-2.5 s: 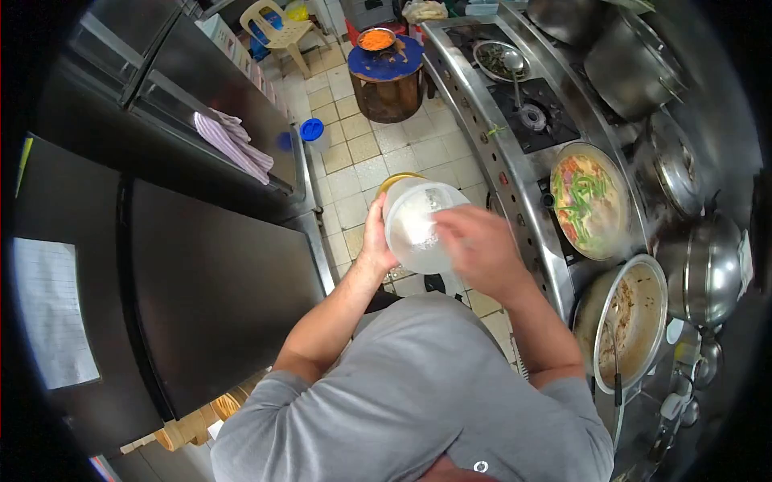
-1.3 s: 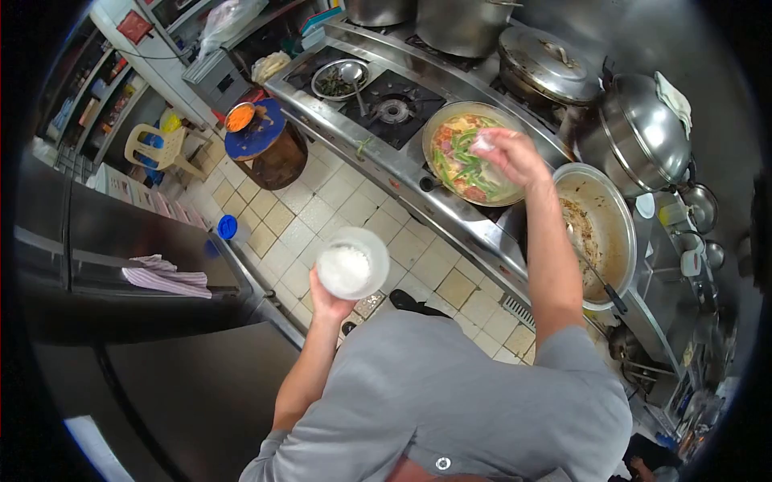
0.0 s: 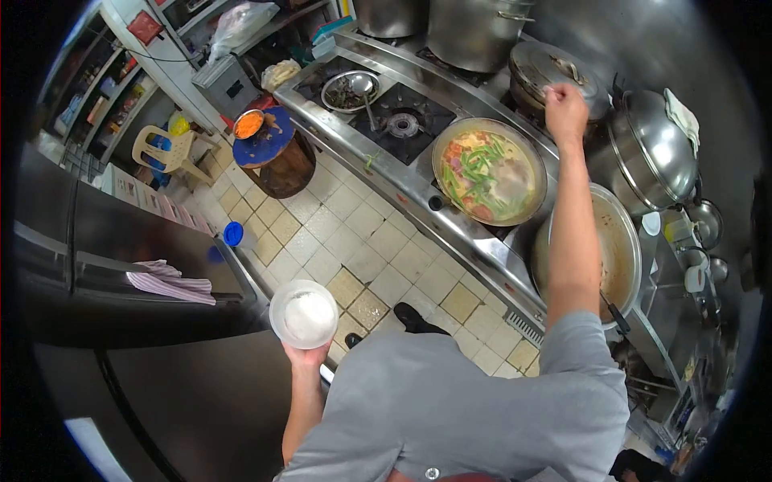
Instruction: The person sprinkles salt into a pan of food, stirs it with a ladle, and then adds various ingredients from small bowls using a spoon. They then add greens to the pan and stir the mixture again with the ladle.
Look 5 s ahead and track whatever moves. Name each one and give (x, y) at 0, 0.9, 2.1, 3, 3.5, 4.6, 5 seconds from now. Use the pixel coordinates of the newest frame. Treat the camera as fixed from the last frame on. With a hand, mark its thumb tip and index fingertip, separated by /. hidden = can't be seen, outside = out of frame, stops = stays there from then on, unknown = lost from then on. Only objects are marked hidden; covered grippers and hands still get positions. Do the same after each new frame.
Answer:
translucent plastic salt container: (304, 315) (342, 294) (353, 295) (292, 383) (311, 476) hidden hidden
yellow container lid: hidden (301, 311) hidden (272, 413) outside hidden hidden
left hand: (283, 317)/(300, 301) (300, 308)/(322, 293) (327, 292)/(348, 279) (280, 401)/(270, 409) outside unknown
right hand: (548, 89)/(553, 93) (334, 329)/(328, 320) (526, 148)/(528, 146) (322, 382)/(278, 358) (290, 470)/(275, 465) (366, 354)/(366, 341) (377, 284)/(375, 281)

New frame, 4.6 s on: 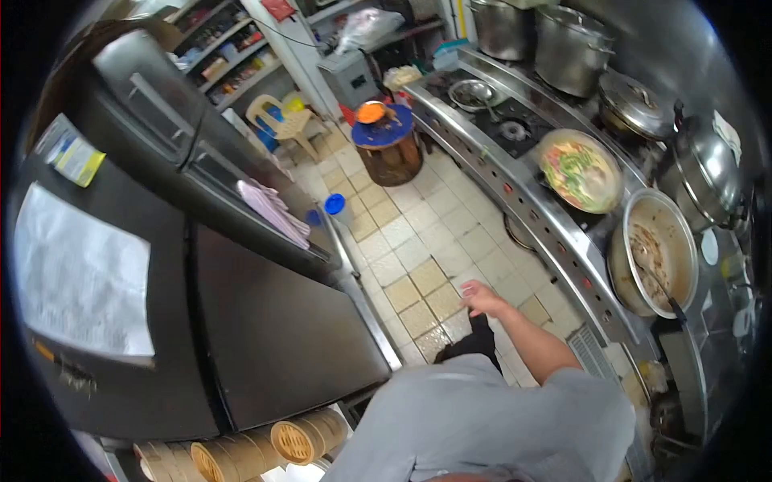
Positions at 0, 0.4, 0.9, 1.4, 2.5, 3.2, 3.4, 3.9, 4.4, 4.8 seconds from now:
right hand: (460, 298)/(461, 289) (481, 243)/(479, 241) (543, 307)/(542, 309) (549, 465)/(552, 465) (630, 462)/(627, 462) (732, 348)/(730, 347) (742, 311)/(740, 311) (733, 277)/(731, 276) (674, 391)/(671, 384) (644, 417)/(639, 413)

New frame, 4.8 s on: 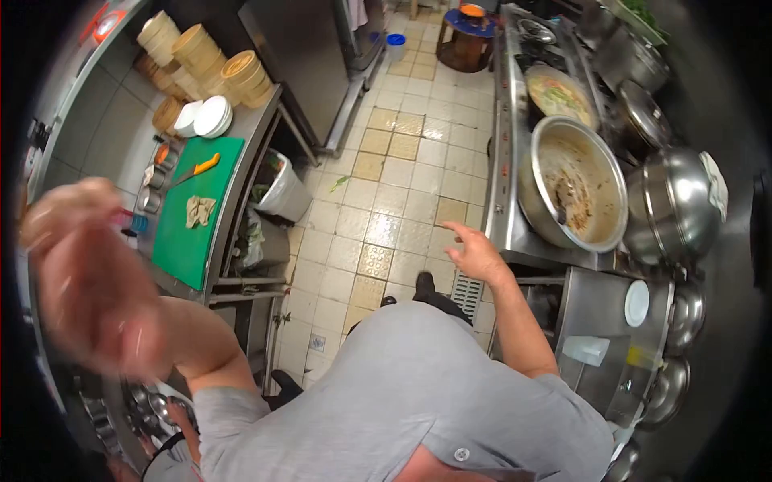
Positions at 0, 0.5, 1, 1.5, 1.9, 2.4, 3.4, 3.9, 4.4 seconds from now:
long steel ladle: (536, 33) (536, 33) (536, 33) (536, 33) (544, 30) (545, 31) (328, 332) (298, 463) outside
right hand: (451, 246)/(448, 223) (418, 123)/(414, 115) (440, 59)/(442, 55) (511, 26)/(505, 31) (530, 32)/(535, 38) (519, 29)/(526, 35) (318, 286)/(315, 286) (300, 449)/(309, 446) outside

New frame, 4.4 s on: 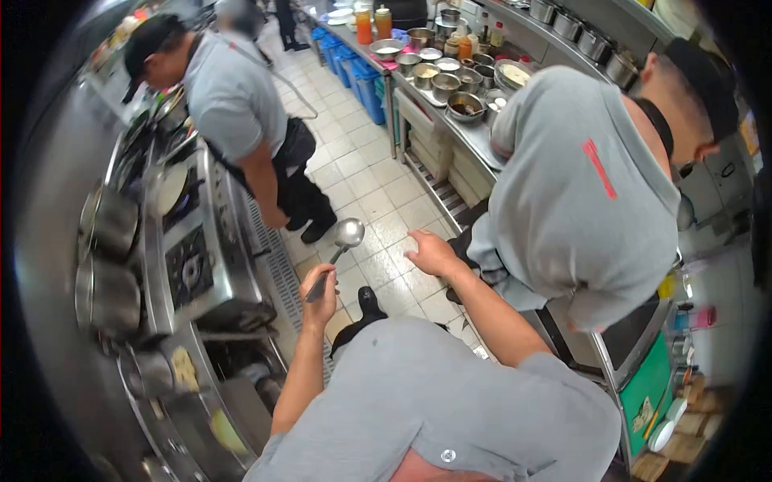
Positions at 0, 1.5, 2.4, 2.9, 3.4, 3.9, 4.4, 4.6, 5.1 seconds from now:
long steel ladle: (334, 258) (372, 2) (396, 6) (402, 13) (409, 21) (411, 181) (551, 423) (586, 458) outside
small metal spoon: hidden (417, 54) (423, 69) (438, 46) hidden hidden hidden hidden hidden
left hand: (335, 273)/(335, 271) (362, 1)/(363, 4) (389, 5)/(391, 8) (399, 14)/(401, 17) (403, 16)/(405, 20) (426, 162)/(427, 170) (556, 409)/(556, 408) (590, 442)/(589, 441) outside
right hand: (408, 247)/(412, 229) (432, 54)/(428, 55) (433, 69)/(431, 72) (439, 46)/(440, 49) (423, 121)/(429, 124) (348, 316)/(344, 316) (474, 408)/(469, 409) (550, 452)/(544, 441) outside

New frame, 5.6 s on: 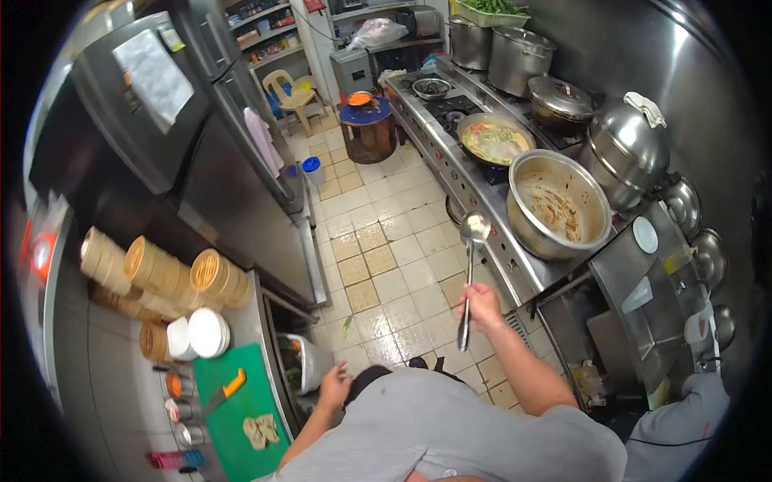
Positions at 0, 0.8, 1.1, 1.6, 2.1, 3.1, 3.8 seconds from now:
long steel ladle: (469, 275) (492, 146) (486, 144) (470, 134) (471, 135) (468, 130) (494, 125)
left hand: (349, 378)/(343, 363) (458, 125)/(453, 120) (450, 109)/(448, 109) (474, 100)/(474, 101) (492, 102)/(493, 98) (460, 95)/(463, 90) (356, 146)/(354, 148)
right hand: (466, 285)/(463, 292) (485, 148)/(487, 151) (480, 145)/(482, 149) (462, 133)/(464, 139) (462, 133)/(465, 139) (464, 128)/(469, 137) (487, 126)/(490, 131)

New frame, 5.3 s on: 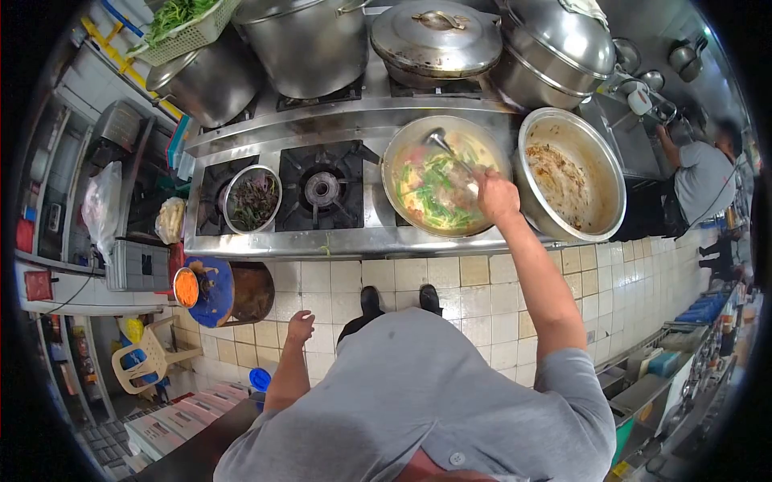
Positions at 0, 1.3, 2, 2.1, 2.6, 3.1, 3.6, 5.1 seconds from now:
long steel ladle: (460, 161) (469, 231) (457, 210) (451, 212) (446, 204) (443, 181) (479, 165) (504, 216)
left hand: (313, 316)/(310, 313) (314, 330)/(312, 328) (312, 338)/(310, 335) (313, 338)/(310, 335) (310, 334)/(307, 330) stops
right hand: (480, 193)/(478, 175) (481, 242)/(476, 237) (470, 237)/(468, 215) (473, 244)/(471, 220) (480, 224)/(462, 205) (470, 203)/(457, 185) (484, 187)/(488, 173) (504, 239)/(508, 226)

